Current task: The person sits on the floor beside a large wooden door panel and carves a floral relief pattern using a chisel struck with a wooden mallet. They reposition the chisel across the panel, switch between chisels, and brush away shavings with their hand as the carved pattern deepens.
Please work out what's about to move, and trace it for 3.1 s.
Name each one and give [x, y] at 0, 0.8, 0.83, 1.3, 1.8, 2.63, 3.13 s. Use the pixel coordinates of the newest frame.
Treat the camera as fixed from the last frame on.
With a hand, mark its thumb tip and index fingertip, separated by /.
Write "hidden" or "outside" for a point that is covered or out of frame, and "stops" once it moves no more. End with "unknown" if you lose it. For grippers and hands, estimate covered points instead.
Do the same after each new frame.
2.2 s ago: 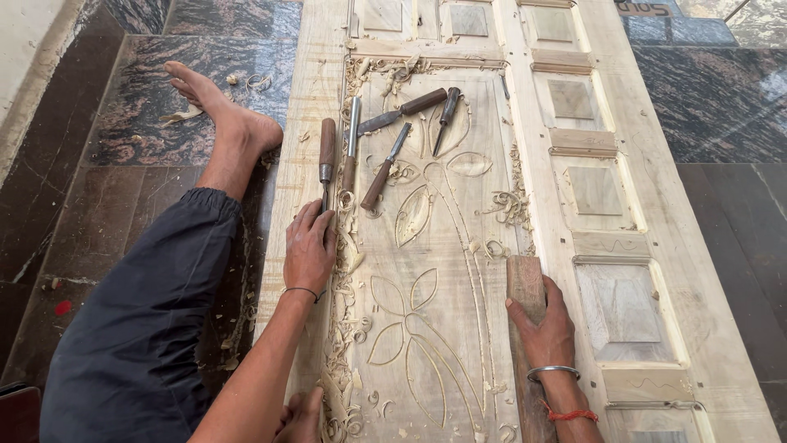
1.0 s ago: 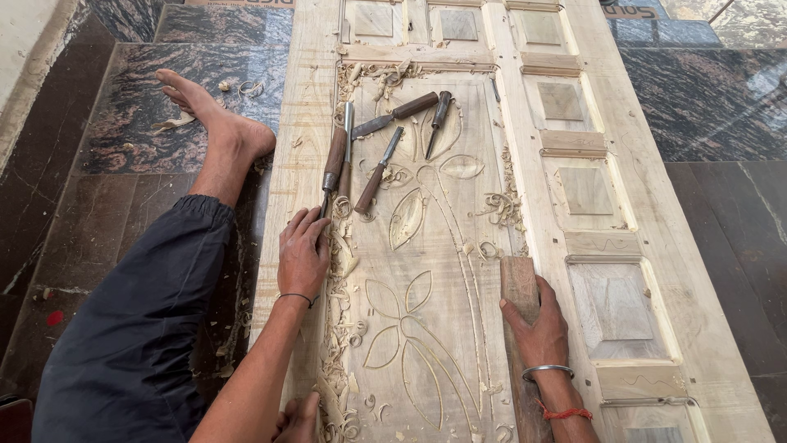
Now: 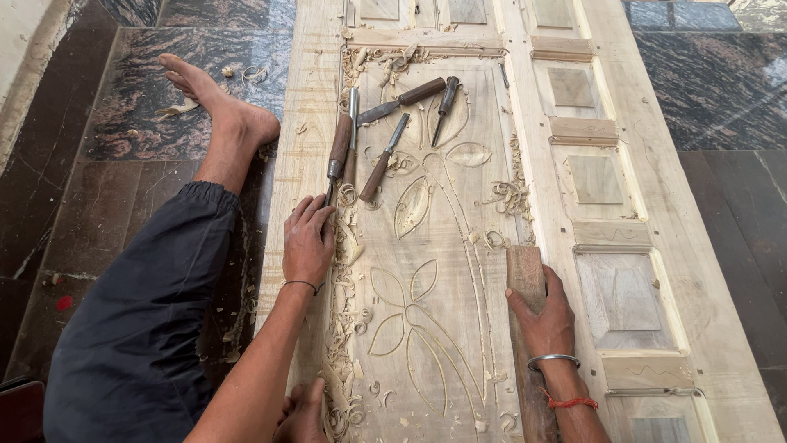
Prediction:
long steel gouge: [353, 139] [349, 137] [348, 137] [347, 140] [312, 188] [421, 276] [424, 282]
wooden block mallet: [532, 342] [533, 356] [532, 356] [527, 353] [528, 341] [554, 338] [554, 334]
left hand: [327, 223]/[331, 210] [346, 166]/[344, 167] [347, 165]/[344, 166] [346, 168]/[339, 165] [303, 157]/[313, 179] [424, 231]/[425, 254] [431, 241]/[438, 268]
right hand: [507, 292]/[545, 267] [508, 298]/[542, 272] [508, 299]/[542, 272] [502, 296]/[537, 270] [504, 310]/[540, 279] [530, 338]/[568, 325] [528, 331]/[567, 317]

